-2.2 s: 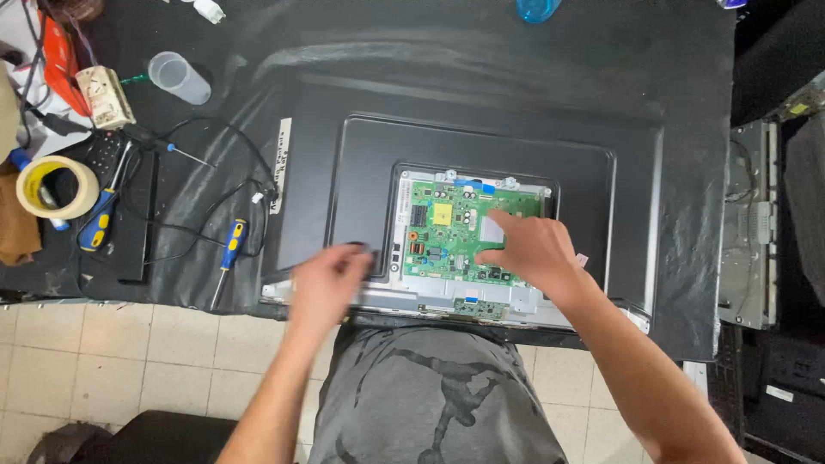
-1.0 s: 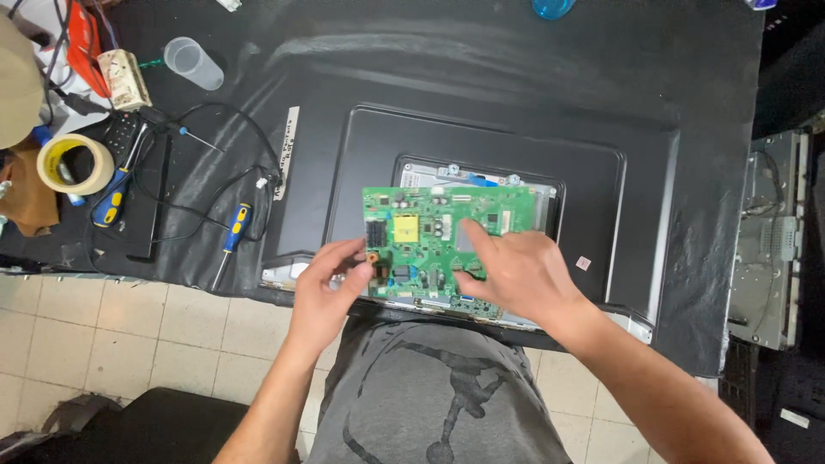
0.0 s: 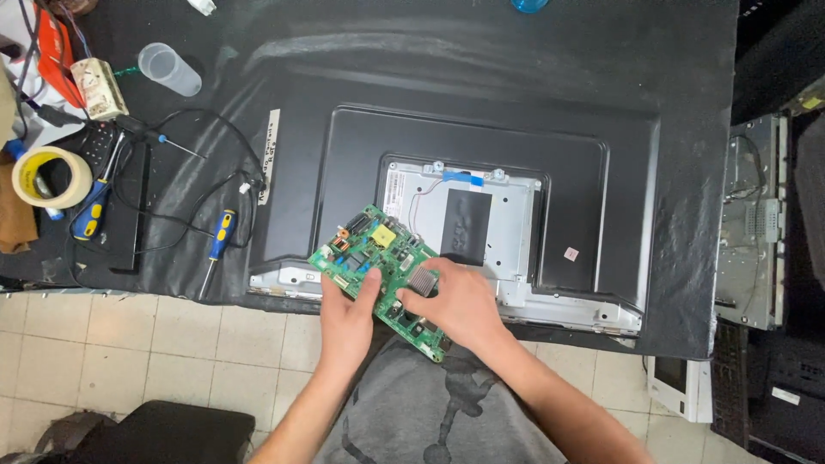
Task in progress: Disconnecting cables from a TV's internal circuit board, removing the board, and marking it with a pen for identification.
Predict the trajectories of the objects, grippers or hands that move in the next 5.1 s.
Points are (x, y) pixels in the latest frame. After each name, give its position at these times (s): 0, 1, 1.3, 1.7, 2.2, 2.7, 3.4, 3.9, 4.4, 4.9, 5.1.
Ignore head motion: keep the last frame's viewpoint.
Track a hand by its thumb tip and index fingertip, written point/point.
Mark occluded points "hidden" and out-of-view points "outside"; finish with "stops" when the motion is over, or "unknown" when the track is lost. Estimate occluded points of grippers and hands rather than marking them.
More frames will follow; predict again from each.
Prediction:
green TV circuit board: (392, 281) (393, 272) (382, 271) (369, 272) (362, 277) (286, 224) (67, 267) (118, 334) (17, 250) (26, 228) (132, 202)
left hand: (396, 273)/(341, 253) (358, 301)/(354, 313) (343, 301)/(345, 303) (330, 305)/(333, 311) (327, 305)/(338, 302) (258, 269)/(244, 281) (66, 322)/(62, 370) (113, 383)/(100, 440) (2, 302)/outside (18, 276)/(17, 297) (137, 253)/(132, 273)
right hand: (396, 292)/(421, 267) (423, 218)/(426, 229) (418, 222)/(421, 229) (415, 230)/(418, 229) (412, 234)/(414, 235) (451, 234)/(438, 230) (449, 248)/(435, 234) (306, 349)/(339, 351) (183, 60)/(182, 80) (130, 23)/(132, 34) (220, 151)/(227, 121)

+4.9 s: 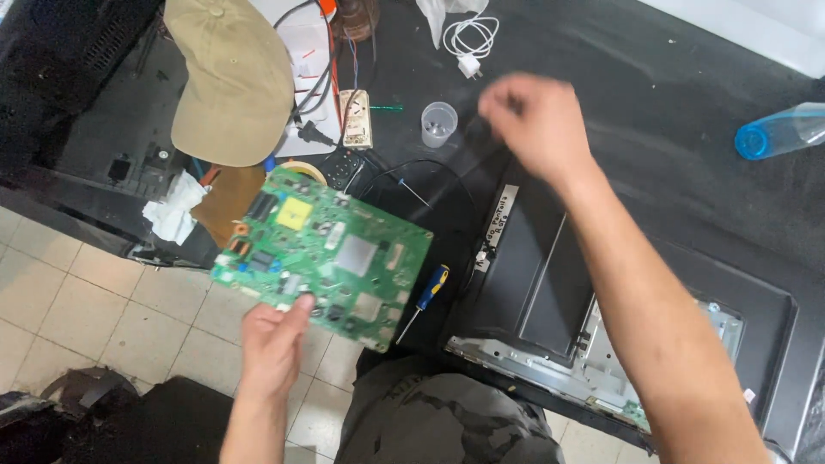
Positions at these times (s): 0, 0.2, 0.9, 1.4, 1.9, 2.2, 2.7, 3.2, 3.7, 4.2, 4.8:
green TV circuit board: (325, 256) (402, 249) (661, 372) (732, 401) (681, 351) (671, 349) (623, 412) (603, 370) outside outside outside
left hand: (310, 302)/(308, 324) (396, 299)/(389, 317) (629, 426)/(593, 448) outside (640, 383)/(642, 377) (618, 365)/(619, 361) (608, 355)/(571, 327) (499, 363)/(497, 375) (510, 379)/(497, 371) (573, 384)/(566, 375) (571, 389)/(557, 373)
right hand: (491, 103)/(484, 111) (518, 233)/(522, 202) (701, 424)/(741, 356) (739, 440)/(705, 375) (682, 384)/(619, 375) (674, 380)/(611, 376) (645, 423)/(621, 370) (629, 400)/(664, 341) outside outside outside

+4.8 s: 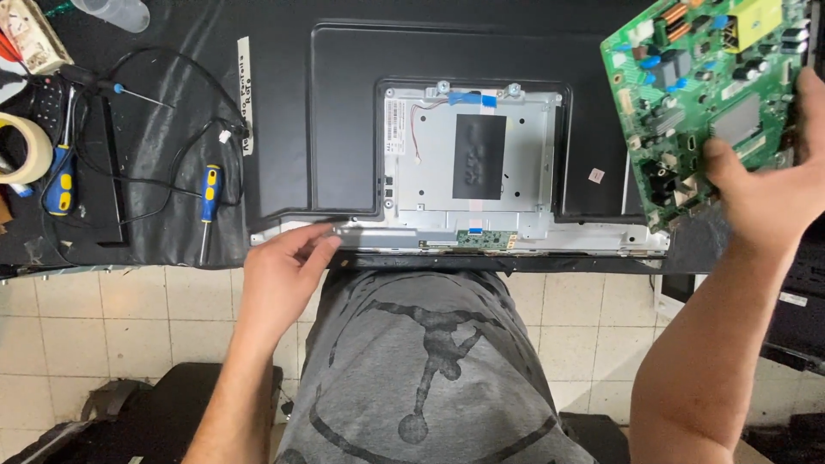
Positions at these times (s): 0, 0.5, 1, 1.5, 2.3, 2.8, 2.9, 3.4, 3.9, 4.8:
green TV circuit board: (709, 101) (673, 99) (678, 121) (666, 126) (664, 133) (658, 137) (657, 136) (654, 138) (650, 119) (653, 114)
left hand: (334, 240)/(332, 230) (418, 258)/(429, 229) (451, 248)/(466, 223) (469, 239)/(468, 226) (474, 232)/(465, 236) (466, 220)/(469, 239) (464, 219)/(470, 232) (464, 222)/(468, 237) (467, 214)/(472, 222) (476, 216)/(477, 241)
right hand: (710, 139)/(803, 76) (688, 130)/(771, 71) (689, 153)/(771, 100) (683, 158)/(757, 102) (677, 165)/(757, 114) (677, 172)/(751, 121) (678, 170)/(752, 121) (672, 167)/(741, 119) (670, 141)/(731, 86) (677, 155)/(738, 98)

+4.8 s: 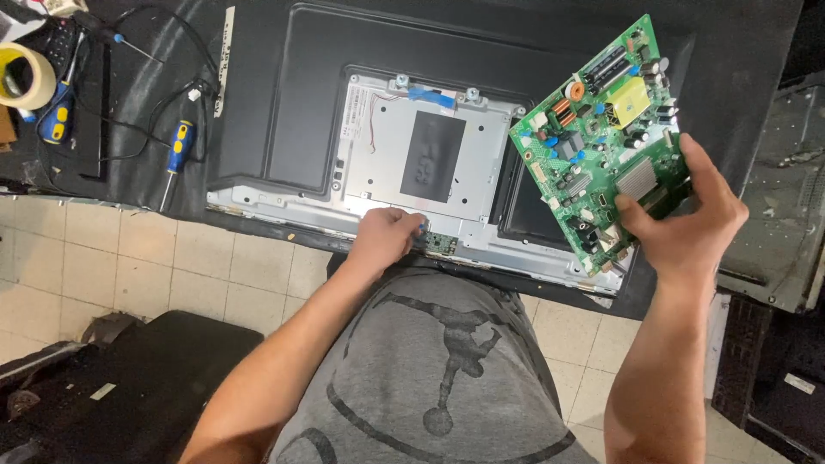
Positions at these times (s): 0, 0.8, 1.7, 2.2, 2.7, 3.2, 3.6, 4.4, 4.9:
green TV circuit board: (603, 144) (593, 143) (607, 148) (600, 128) (595, 132) (573, 132) (582, 131) (539, 47) (470, 117)
ribbon cable with black patch: (432, 157) (434, 155) (440, 162) (431, 170) (418, 201) (344, 184) (313, 165) (221, 212) (187, 101)
left hand: (421, 216)/(416, 240) (430, 206)/(402, 241) (408, 145)/(434, 143) (393, 207)/(421, 203) (379, 257)/(399, 255) (280, 199)/(290, 205) (229, 155)/(244, 160) (217, 187)/(221, 184) (203, 100)/(193, 100)
right hand: (621, 191)/(687, 141) (615, 189)/(676, 138) (624, 196)/(686, 150) (616, 179)/(676, 129) (618, 177)/(675, 130) (593, 171)/(648, 124) (596, 164)/(653, 128) (564, 89)/(612, 32) (480, 153)/(521, 112)

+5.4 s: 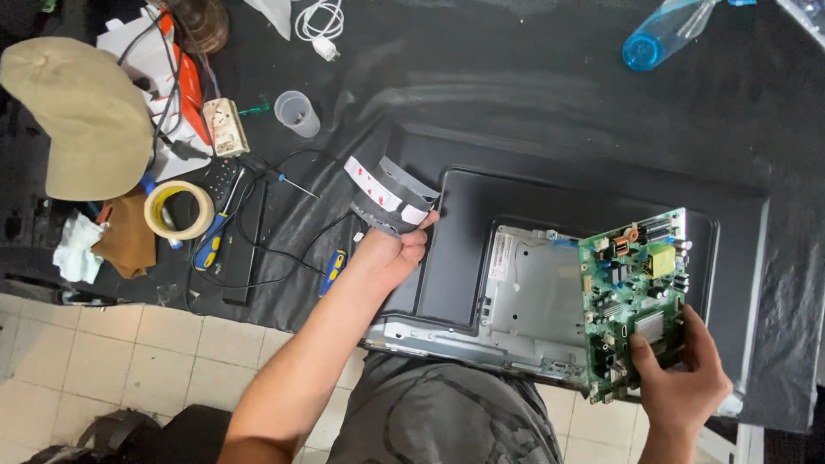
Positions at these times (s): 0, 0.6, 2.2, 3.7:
green TV circuit board: (634, 303) (638, 321) (436, 357) (474, 287)
ribbon cable with black patch: (391, 197) (467, 68) (459, 63) (459, 63)
left hand: (419, 216)/(423, 207) (434, 74)/(432, 71) (338, 319)/(367, 318) (176, 243)/(176, 249)
right hand: (637, 334)/(689, 311) (655, 355)/(704, 319) (514, 333)/(484, 323) (526, 289)/(541, 263)

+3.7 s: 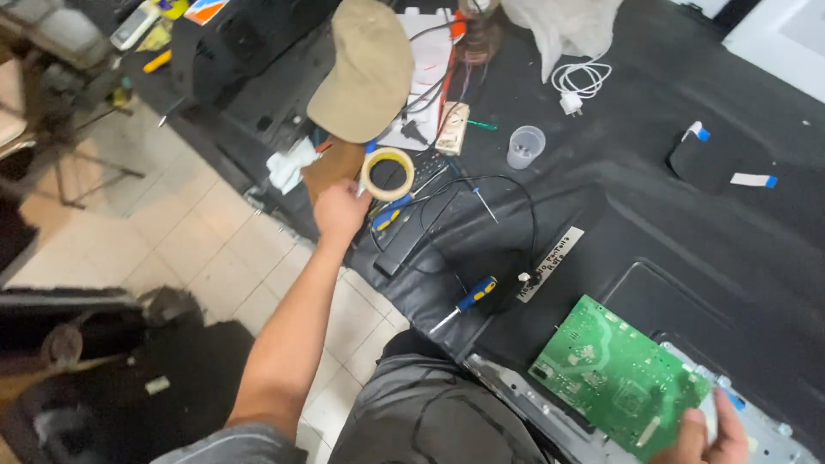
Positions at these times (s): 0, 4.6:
marker pen: (362, 188) (281, 169)
black plastic TV back cover: (245, 45) (493, 98)
left hand: (366, 193)/(359, 197) (331, 196)/(302, 184)
right hand: (691, 416)/(719, 399) (553, 358)/(534, 386)

